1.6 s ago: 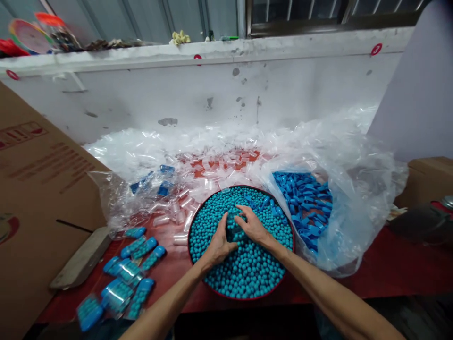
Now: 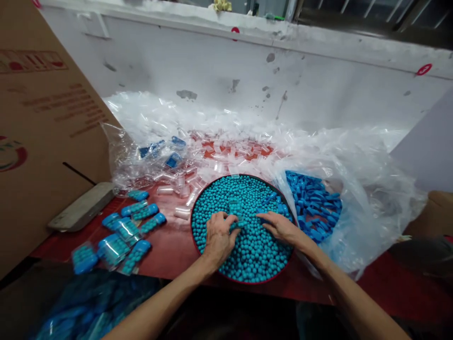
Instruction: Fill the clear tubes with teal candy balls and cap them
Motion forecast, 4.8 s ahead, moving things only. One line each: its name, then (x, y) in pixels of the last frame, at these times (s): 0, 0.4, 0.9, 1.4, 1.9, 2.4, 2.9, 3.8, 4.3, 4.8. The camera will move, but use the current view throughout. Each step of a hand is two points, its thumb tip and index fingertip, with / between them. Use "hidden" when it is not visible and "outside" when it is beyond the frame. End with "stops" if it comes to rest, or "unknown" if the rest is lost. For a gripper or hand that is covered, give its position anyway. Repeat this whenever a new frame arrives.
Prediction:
clear candy tube: (233, 227) (230, 224) (228, 226) (234, 229) (233, 230) (234, 228) (236, 231) (233, 235) (233, 236) (233, 238)
blue plastic cap: hidden (262, 222) (258, 216) (259, 218) (262, 218) (254, 225) (248, 226) (236, 225) (235, 227) (232, 227)
left hand: (238, 229)/(239, 222) (233, 225)/(232, 221) (233, 228)/(231, 223) (240, 233)/(235, 228) (238, 235)/(237, 232) (239, 235)/(238, 227) (241, 237)/(240, 227) (237, 233)/(236, 220) (235, 231)/(234, 223) (238, 234)/(237, 218)
right hand: (263, 223)/(256, 214) (274, 223)/(256, 215) (258, 218)/(254, 218) (262, 212)/(270, 213) (264, 219)/(263, 214) (253, 224)/(247, 224) (252, 230)/(247, 229) (242, 229)/(235, 227) (245, 233)/(238, 223) (227, 267)/(234, 219)

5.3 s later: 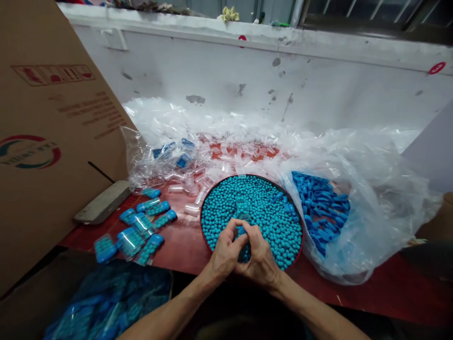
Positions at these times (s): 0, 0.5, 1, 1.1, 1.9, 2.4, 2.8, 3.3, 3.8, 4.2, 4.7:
clear candy tube: (242, 244) (184, 229) stops
clear candy tube: hidden (244, 218) (242, 219) (242, 224) (245, 231) (249, 227) (250, 229) (247, 233) (246, 231) (244, 228) (243, 228)
blue plastic cap: (241, 230) (187, 221) (183, 220) stops
left hand: (249, 234)/(248, 229) (191, 223)/(191, 215) (241, 223)/(241, 218) (242, 224)/(243, 220) (244, 244)/(241, 232) (252, 234)/(254, 233) (252, 233)/(252, 234) (250, 235)/(250, 232) (248, 234)/(250, 230) stops
right hand: (235, 254)/(242, 221) (257, 225)/(254, 214) (250, 224)/(247, 217) (249, 228)/(245, 223) (255, 221)/(253, 224) (257, 224)/(248, 219) (261, 224)/(258, 229) (274, 206)/(269, 205) (274, 210)/(272, 207) (280, 195)/(273, 193) (258, 207)/(264, 206)

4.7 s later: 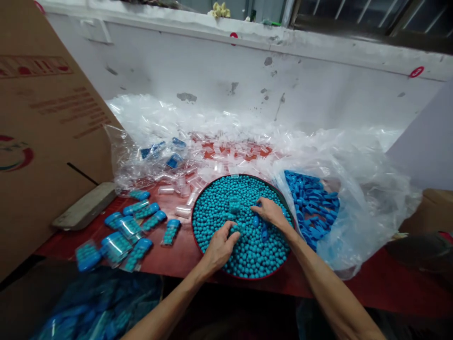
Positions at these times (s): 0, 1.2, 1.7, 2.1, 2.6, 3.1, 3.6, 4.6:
clear candy tube: (234, 230) (233, 232) (228, 235) (235, 236) (236, 240) (191, 238) (172, 234) (172, 234)
blue plastic cap: (256, 211) (235, 224) (229, 225) (237, 227) (236, 230) (195, 228) (177, 226) (177, 226)
left hand: (238, 234)/(239, 230) (236, 232)/(235, 216) (232, 229)/(233, 220) (238, 236)/(238, 219) (239, 237)/(239, 226) (196, 233)/(196, 222) (210, 222)/(212, 210) (240, 220)/(240, 219)
right hand: (250, 208)/(256, 206) (242, 224)/(239, 228) (242, 231)/(235, 226) (242, 237)/(237, 217) (229, 257)/(235, 220) (230, 249)/(229, 225) (257, 211)/(257, 205) (261, 221)/(256, 213)

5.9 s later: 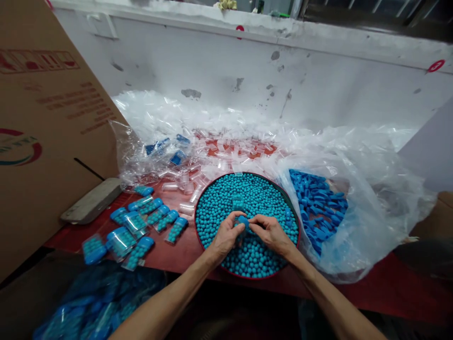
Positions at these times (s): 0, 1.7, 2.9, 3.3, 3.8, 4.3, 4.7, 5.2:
clear candy tube: (241, 228) (185, 225) (165, 225) stops
clear candy tube: hidden (239, 209) (236, 208) (239, 214) (236, 218) (242, 221) (244, 220) (245, 224)
blue plastic cap: (243, 221) (188, 217) (173, 215) stops
blue plastic cap: hidden hidden (260, 219) (259, 208) (252, 216) (244, 214) (247, 211) (248, 216)
left hand: (247, 224)/(246, 216) (191, 222)/(191, 213) (239, 211)/(238, 209) (244, 217)/(241, 217) (242, 217)/(240, 214) (248, 223)/(245, 210) (251, 223)/(252, 215) (251, 227)/(248, 212)
right hand: (251, 226)/(247, 228) (246, 239)/(243, 221) (265, 216)/(262, 219) (264, 214)/(264, 213) (258, 218)/(253, 215) (251, 216)/(244, 215) (255, 213)/(251, 214) (256, 217)/(252, 218)

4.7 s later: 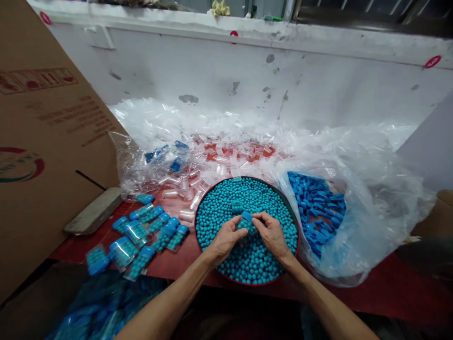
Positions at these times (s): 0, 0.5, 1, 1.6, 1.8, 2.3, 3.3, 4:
clear candy tube: (243, 227) (244, 230) (243, 234) (244, 238) (245, 240) (242, 235) (246, 248) (165, 231)
blue plastic cap: (246, 217) (248, 222) (246, 226) (246, 230) (246, 233) (243, 228) (244, 236) (171, 224)
left hand: (250, 230)/(251, 221) (250, 233)/(248, 217) (249, 234)/(248, 219) (251, 237)/(250, 226) (250, 237)/(250, 232) (249, 238)/(247, 219) (253, 240)/(251, 236) (170, 227)/(166, 215)
right hand: (254, 219)/(250, 219) (255, 223)/(251, 224) (253, 230)/(248, 231) (254, 234)/(250, 236) (254, 238)/(249, 239) (249, 235)/(242, 225) (240, 261)/(245, 229) (257, 243)/(256, 222)

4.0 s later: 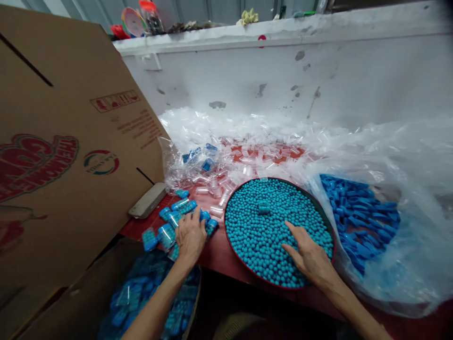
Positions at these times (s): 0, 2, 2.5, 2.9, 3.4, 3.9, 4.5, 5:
clear candy tube: (264, 209) (264, 209) (264, 209) (264, 209) (264, 209) (265, 205) (267, 210) (277, 213)
empty clear tube: hidden (225, 181) (262, 215) (238, 191) stops
blue plastic cap: hidden hidden hidden hidden (308, 219) (302, 219) (288, 208) (286, 216)
left hand: (204, 218)/(201, 207) (230, 179)/(230, 178) (268, 212)/(265, 208) (244, 192)/(241, 187) (240, 191)/(241, 183) (267, 210)/(269, 203) (272, 214)/(272, 208) (280, 220)/(279, 206)
right hand: (287, 244)/(285, 222) (359, 224)/(348, 217) (329, 220)/(324, 216) (296, 222)/(290, 214) (323, 218)/(316, 213) (298, 225)/(299, 219) (286, 215)/(280, 208) (287, 220)/(281, 212)

